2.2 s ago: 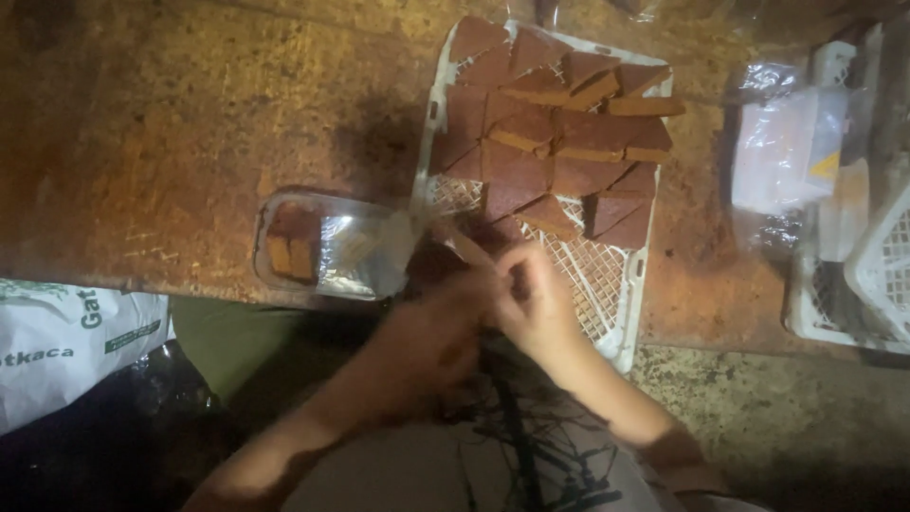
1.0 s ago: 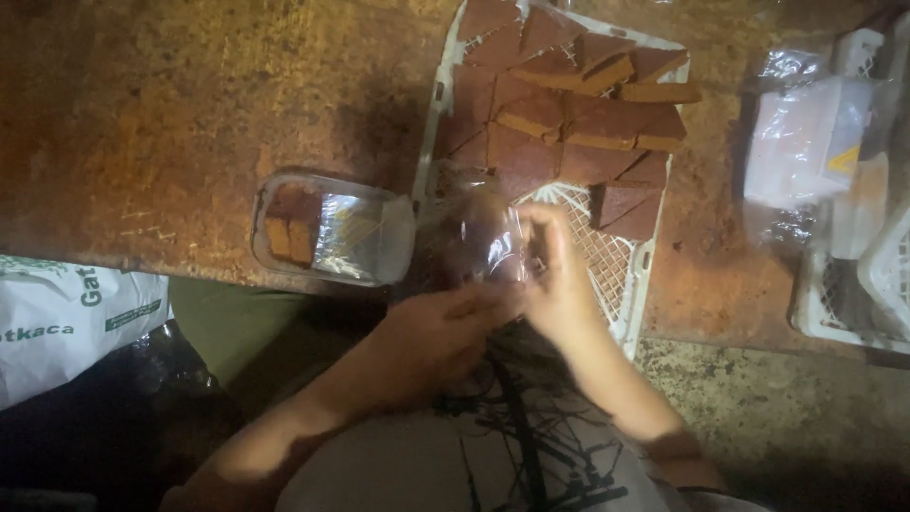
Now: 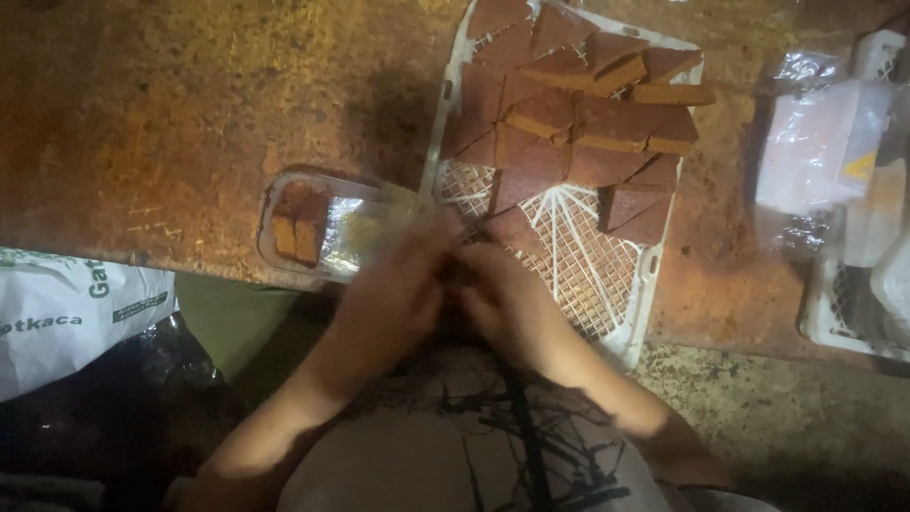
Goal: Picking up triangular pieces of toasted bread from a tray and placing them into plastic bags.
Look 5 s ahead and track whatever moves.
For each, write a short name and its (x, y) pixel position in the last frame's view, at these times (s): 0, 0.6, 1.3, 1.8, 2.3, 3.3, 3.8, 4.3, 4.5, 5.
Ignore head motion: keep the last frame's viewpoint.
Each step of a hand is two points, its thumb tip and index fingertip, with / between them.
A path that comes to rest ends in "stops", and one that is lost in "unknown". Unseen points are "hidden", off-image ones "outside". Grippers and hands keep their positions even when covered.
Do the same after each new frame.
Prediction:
toasted bread triangle: (509, 228) (507, 229) (483, 254) hidden hidden hidden hidden hidden hidden hidden
toasted bread triangle: (450, 305) (450, 305) (450, 305) (450, 305) (450, 305) (445, 309) (444, 310) (423, 262) (461, 245) hidden
toasted bread triangle: (504, 297) (504, 297) (504, 297) (504, 297) (504, 297) hidden hidden hidden hidden (512, 277)
small clear plastic bag: hidden (385, 231) (476, 235) hidden hidden hidden hidden hidden hidden hidden
small clear plastic bag: hidden hidden hidden (377, 227) (373, 227) (429, 238) hidden hidden hidden hidden
small clear plastic bag: hidden hidden hidden hidden hidden hidden (373, 226) (383, 222) (458, 238) hidden
left hand: (436, 278)/(459, 223) (414, 277)/(404, 266) (497, 336)/(522, 320) (406, 269)/(403, 261) (396, 261)/(413, 228) (458, 323)/(498, 299) (399, 271)/(397, 262) (424, 272)/(435, 217) (474, 338)/(508, 314) (415, 279)/(404, 249)
right hand: (457, 294)/(451, 250) (518, 247)/(533, 241) (514, 267)/(515, 228) (470, 287)/(477, 249) (478, 263)/(473, 234) (488, 285)/(465, 234) (489, 327)/(459, 299) (449, 292)/(422, 270) (497, 261)/(489, 235) (499, 296)/(506, 277)

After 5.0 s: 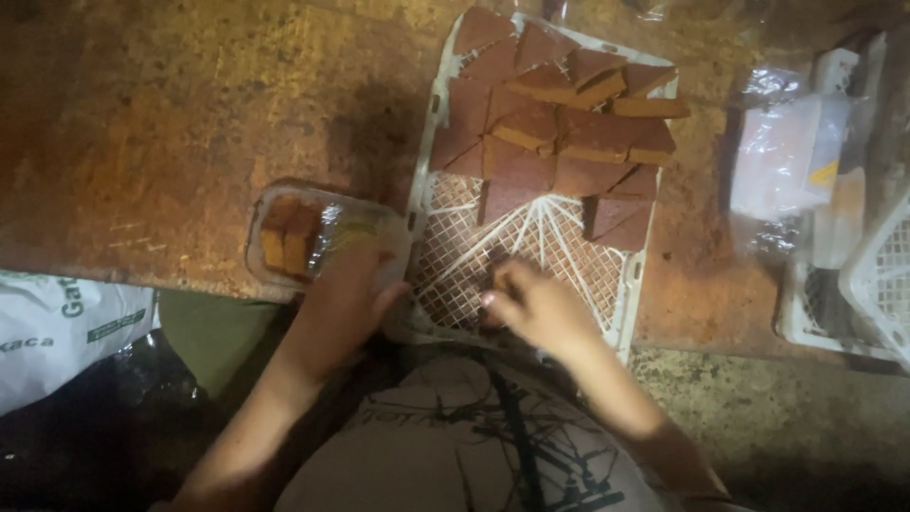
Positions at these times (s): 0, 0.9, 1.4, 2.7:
toasted bread triangle: (499, 284) (463, 243) hidden hidden
toasted bread triangle: (503, 199) (503, 199) (503, 197) (459, 287)
small clear plastic bag: (363, 235) (452, 239) hidden hidden
small clear plastic bag: hidden hidden (365, 240) (395, 238)
left hand: (404, 289)/(392, 259) (474, 344)/(507, 319) (407, 275)/(394, 266) (444, 314)/(475, 262)
right hand: (487, 304)/(494, 285) (480, 269)/(487, 238) (495, 220)/(518, 183) (475, 305)/(462, 276)

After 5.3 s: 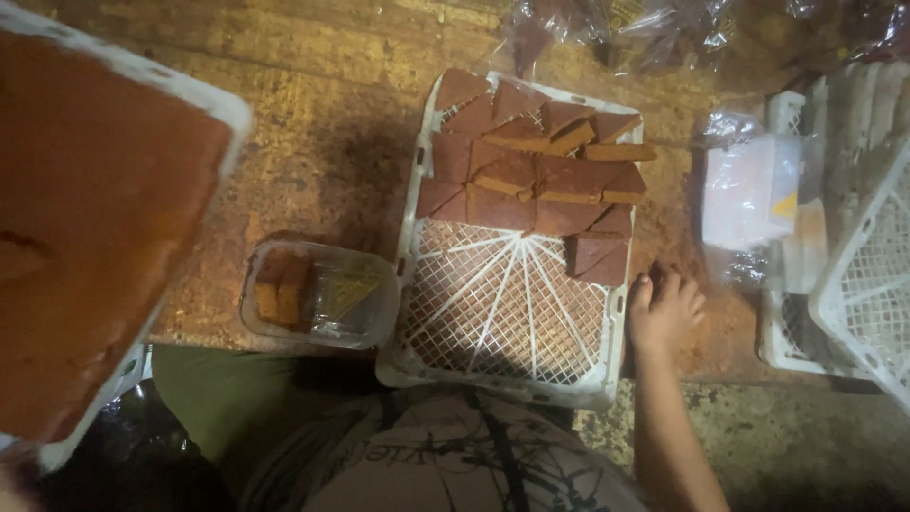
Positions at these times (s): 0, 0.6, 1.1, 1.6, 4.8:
white tray with scored bread slab: (78, 228) (159, 43) (205, 11) (190, 19) (224, 41)
left hand: (46, 446)/(68, 418) (183, 220)/(188, 215) (199, 195)/(191, 170) (81, 151)/(85, 150) unknown

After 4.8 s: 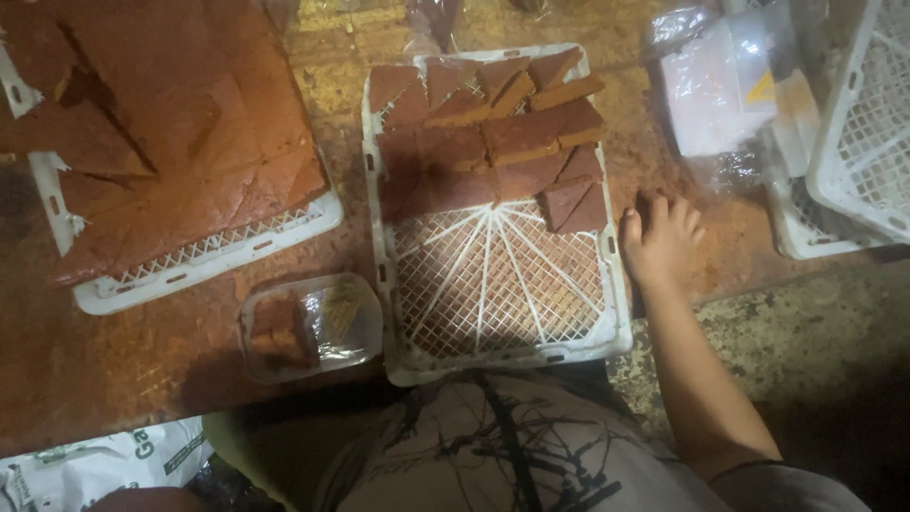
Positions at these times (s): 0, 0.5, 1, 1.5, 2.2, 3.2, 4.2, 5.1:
right hand: (629, 213)/(647, 203) (628, 213)/(647, 202) (629, 212)/(649, 202) (637, 210)/(652, 202) (610, 175)/(615, 165) (441, 245)/(440, 201) (504, 199)/(493, 197) (432, 321)/(417, 276)

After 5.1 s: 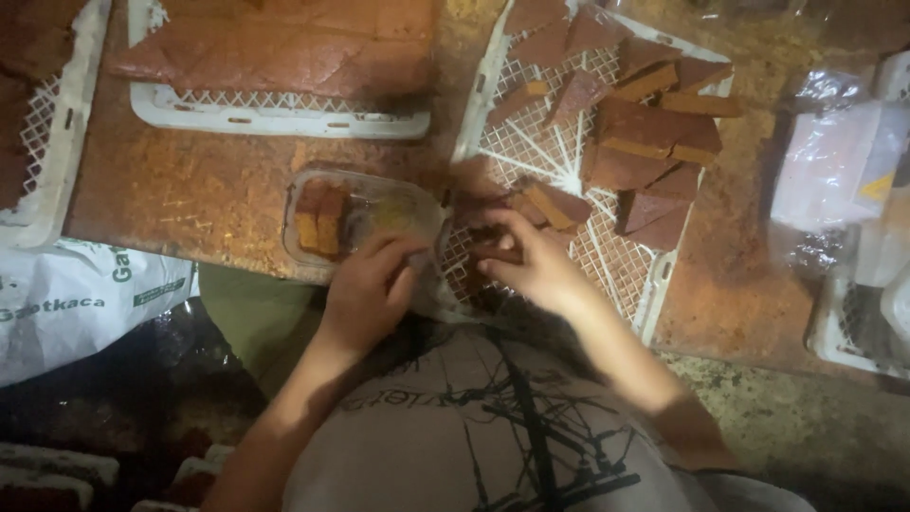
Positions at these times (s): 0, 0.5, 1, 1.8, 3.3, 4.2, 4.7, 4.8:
toasted bread triangle: (557, 206) (557, 206) (566, 232) (476, 239) hidden hidden hidden hidden
small clear plastic bag: (398, 220) (500, 277) hidden hidden hidden hidden hidden hidden
small clear plastic bag: hidden hidden (390, 227) (410, 199) hidden hidden hidden hidden
left hand: (410, 266)/(428, 244) (483, 315)/(503, 281) (399, 258)/(395, 250) (437, 271)/(461, 207) (429, 261)/(449, 200) (403, 287)/(414, 258) (347, 271)/(359, 248) (351, 268)/(363, 245)
right hand: (475, 273)/(477, 224) (508, 270)/(484, 257) (561, 265)/(562, 226) (517, 281)/(501, 254) (502, 308)/(457, 272) (767, 196)/(899, 203) (808, 278)/(817, 285) (827, 266)/(849, 237)

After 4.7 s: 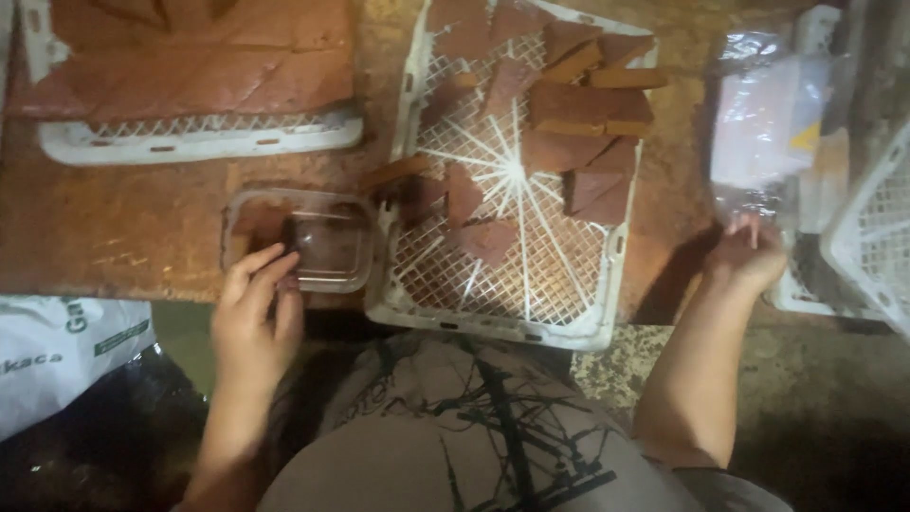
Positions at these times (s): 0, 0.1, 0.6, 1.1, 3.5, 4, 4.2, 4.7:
pack of plastic bags: (768, 124) (768, 124) (774, 124) (781, 124) (797, 141) (782, 182) (758, 190) (779, 116)
left hand: (285, 283)/(294, 257) (289, 279)/(298, 254) (281, 288)/(291, 261) (285, 277)/(296, 255) (281, 258)/(297, 234) (280, 257)/(299, 240) (287, 266)/(301, 252) (294, 272)/(308, 260)
right hand: (758, 230)/(767, 235) (774, 215)/(791, 185) (786, 173)/(814, 161) (765, 159)/(827, 124) (800, 204)/(809, 211) (766, 265)/(758, 245) (701, 248)/(729, 259) (745, 159)/(759, 156)

